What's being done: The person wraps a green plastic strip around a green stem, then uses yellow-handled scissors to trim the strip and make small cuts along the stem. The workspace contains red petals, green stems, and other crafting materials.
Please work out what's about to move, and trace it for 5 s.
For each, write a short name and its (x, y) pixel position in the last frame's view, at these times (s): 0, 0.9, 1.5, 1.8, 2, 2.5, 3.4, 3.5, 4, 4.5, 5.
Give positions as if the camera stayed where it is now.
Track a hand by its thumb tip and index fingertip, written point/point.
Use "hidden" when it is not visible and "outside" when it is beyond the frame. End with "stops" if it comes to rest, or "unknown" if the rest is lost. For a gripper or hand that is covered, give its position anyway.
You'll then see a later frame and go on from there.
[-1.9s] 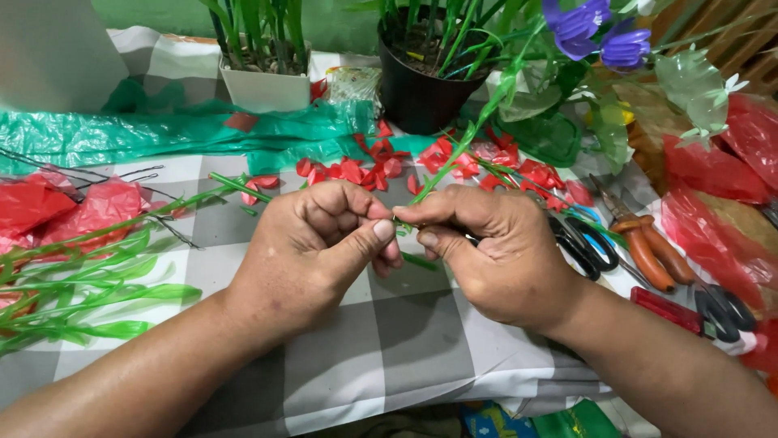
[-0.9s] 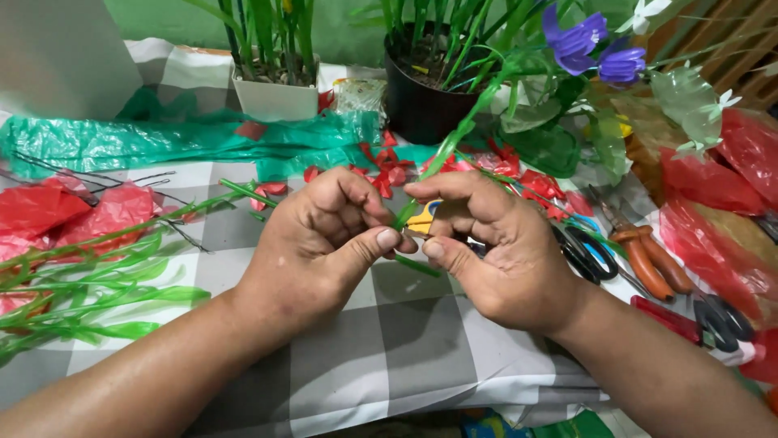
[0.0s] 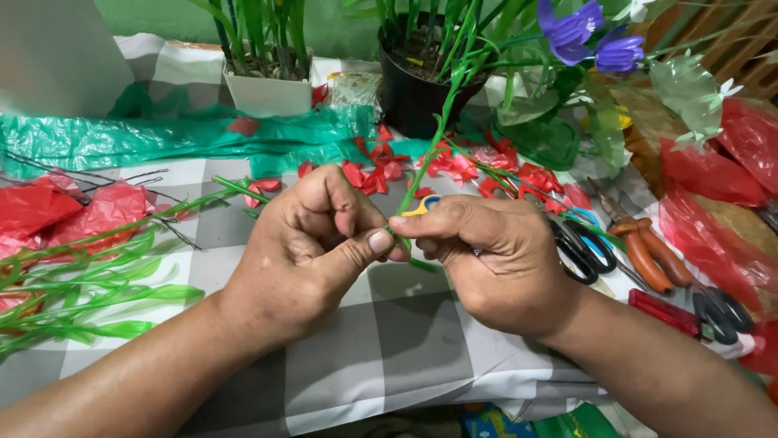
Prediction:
green plastic stem with leaves: (442, 124) (437, 126) (444, 131) (443, 131) (446, 129) (435, 130) (445, 123) (445, 127) (416, 124) (470, 141) (478, 123)
left hand: (387, 237)/(346, 233) (388, 235)/(344, 243) (392, 237)/(344, 250) (391, 237)/(341, 250) (392, 238)/(336, 252) (383, 229)/(334, 246) (383, 243)/(333, 263) (384, 230)/(335, 248) (389, 237)/(345, 231) (402, 253)/(375, 225) (401, 254)/(369, 250)
right hand: (425, 231)/(398, 233) (423, 244)/(399, 219) (422, 243)/(401, 229) (424, 239)/(403, 229) (431, 234)/(404, 226) (432, 239)/(408, 195) (469, 200)/(463, 177) (498, 174)/(499, 146) (410, 250)/(413, 230) (411, 247)/(420, 243) (409, 242)/(404, 214)

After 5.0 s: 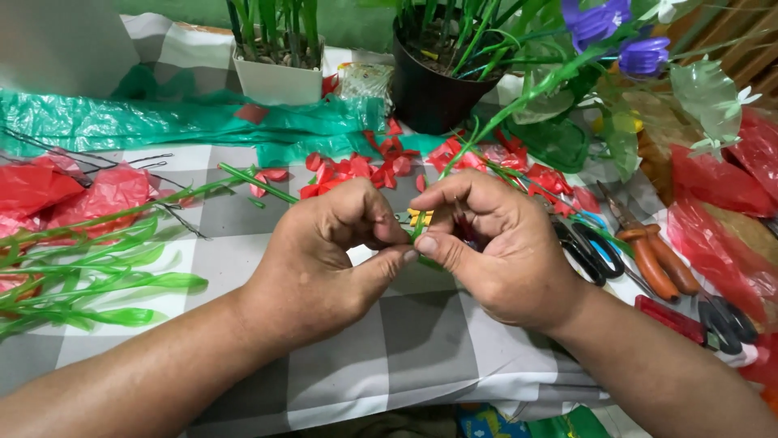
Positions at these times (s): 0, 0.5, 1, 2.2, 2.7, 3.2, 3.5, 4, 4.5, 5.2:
green plastic stem with leaves: (498, 119) (499, 128) (502, 125) (498, 131) (497, 134) (487, 131) (488, 128) (498, 135) (491, 134) (485, 131)
left hand: (412, 250)/(381, 246) (406, 251)/(383, 250) (410, 243)/(416, 235) (411, 242)/(396, 237) (406, 244)/(373, 234) (406, 242)/(348, 243) (403, 239)/(350, 238) (407, 243)/(359, 241) (401, 251)/(354, 253) (405, 243)/(338, 255)
right hand: (420, 239)/(416, 210) (419, 243)/(426, 238) (415, 256)/(422, 261) (426, 249)/(415, 227) (430, 245)/(409, 233) (434, 243)/(418, 230) (458, 227)/(443, 205) (428, 251)/(410, 231) (425, 245)/(411, 238) (459, 224)/(444, 215)

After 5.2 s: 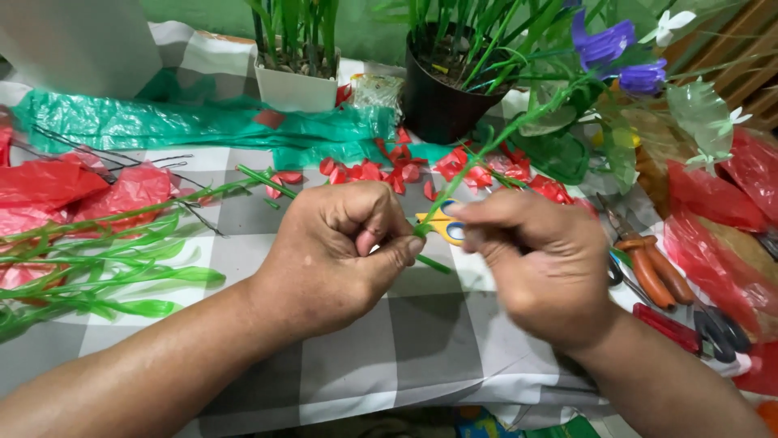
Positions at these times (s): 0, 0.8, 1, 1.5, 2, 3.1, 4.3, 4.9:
green plastic stem with leaves: (498, 140) (502, 148) (462, 164) (292, 289) (196, 309) hidden hidden hidden
long green plastic straw: (272, 185) (272, 185) (272, 185) (272, 185) (272, 185) (391, 247) (605, 150) (359, 74)
left hand: (419, 243)/(358, 251) (416, 247)/(356, 253) (395, 258)/(334, 270) (217, 387)/(206, 394) outside (349, 244)/(368, 243) (561, 252)/(526, 218) (388, 146)/(380, 167)
right hand: (469, 227)/(456, 217) (437, 245)/(418, 244) (422, 252)/(407, 256) (431, 231)/(425, 199) (436, 225)/(430, 207) (441, 208)/(434, 201) (529, 230)/(533, 200) (412, 203)/(427, 221)

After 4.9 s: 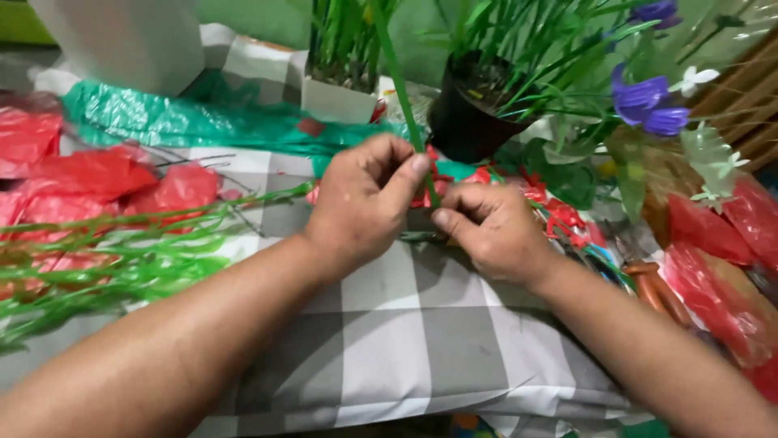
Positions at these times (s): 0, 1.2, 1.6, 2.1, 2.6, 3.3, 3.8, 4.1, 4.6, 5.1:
long green plastic straw: (401, 91) (392, 83) (338, 72) (335, 86) (360, 105) (375, 106) (316, 90) (269, 77) (321, 93) (330, 98)
yellow-handled scissors: hidden (460, 235) (467, 219) (462, 206) (438, 229) (442, 238) (460, 213) (465, 221) (462, 229) (464, 231)
left hand: (422, 160)/(412, 180) (427, 182)/(414, 193) (420, 168)/(421, 174) (422, 179)/(427, 184) (445, 199)/(449, 201) (460, 209)/(466, 213) (427, 173)/(424, 172) (420, 155)/(435, 175) (427, 166)/(430, 170) (435, 176)/(432, 175)
right hand: (436, 215)/(451, 232) (487, 245)/(460, 227) (476, 228)/(451, 209) (475, 214)/(464, 189) (439, 244)/(446, 204) (443, 236)/(451, 190) (457, 234)/(449, 195) (469, 268)/(453, 217) (461, 285)/(450, 230) (464, 285)/(453, 235)

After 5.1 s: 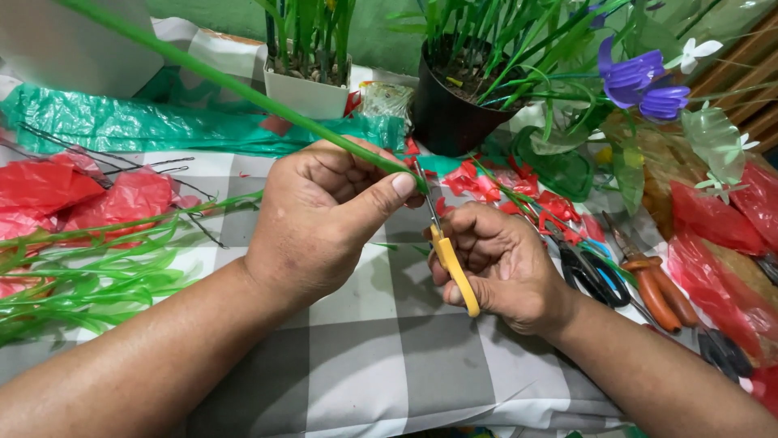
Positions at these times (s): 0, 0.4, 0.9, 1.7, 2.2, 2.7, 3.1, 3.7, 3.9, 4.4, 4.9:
long green plastic straw: (243, 91) (227, 93) (212, 92) (297, 67) (324, 71) (334, 66) (358, 73) (381, 79) (376, 80) (364, 82) (368, 90)
left hand: (412, 181)/(409, 179) (411, 184)/(403, 177) (415, 190)/(410, 181) (415, 187)/(411, 206) (415, 192)/(398, 217) (415, 192)/(400, 219) (414, 206)/(397, 224) (413, 213)/(390, 230) (411, 216)/(393, 234) (412, 215)/(388, 228) (389, 166)/(387, 186)
right hand: (446, 298)/(436, 243) (444, 302)/(438, 243) (432, 295)/(440, 245) (438, 279)/(441, 244) (447, 282)/(448, 243) (461, 277)/(453, 246) (468, 286)/(454, 244) (478, 288)/(454, 252) (477, 287)/(453, 253) (471, 292)/(456, 253) (468, 284)/(455, 244)

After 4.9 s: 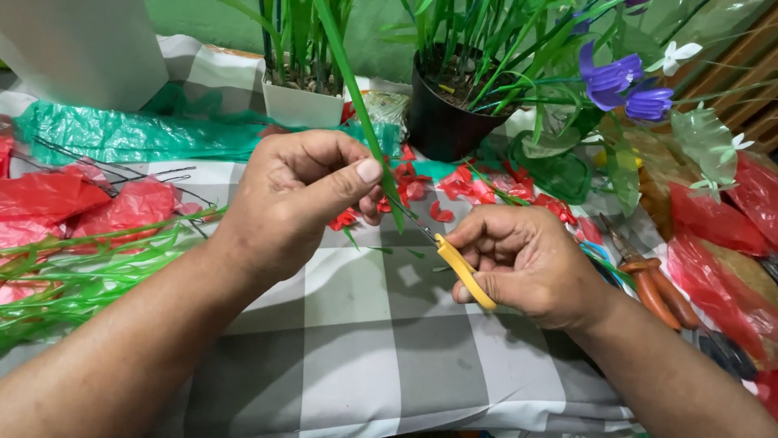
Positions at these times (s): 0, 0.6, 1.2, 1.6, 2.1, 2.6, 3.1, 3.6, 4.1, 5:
long green plastic straw: (356, 100) (322, 85) (327, 94) (325, 84) (332, 90) (409, 89) (432, 88) (430, 93) (426, 90) (343, 113)
yellow-handled scissors: (444, 248) (434, 249) (435, 248) (445, 241) (438, 248) (441, 241) (442, 245) (438, 250) (436, 250) (429, 269)
left hand: (378, 171)/(377, 191) (362, 151)/(353, 169) (372, 161)/(365, 173) (372, 161)/(361, 181) (388, 178)/(369, 176) (403, 198)/(379, 167) (405, 207)/(381, 179) (406, 208)/(383, 185) (404, 206)/(380, 180) (363, 146)/(381, 165)
right hand: (461, 286)/(448, 247) (444, 290)/(439, 257) (439, 300)/(442, 258) (446, 293)/(446, 248) (439, 299)/(440, 250) (446, 294)/(446, 254) (450, 297)/(450, 258) (447, 306)/(447, 260) (441, 308)/(446, 261) (447, 320)/(433, 281)

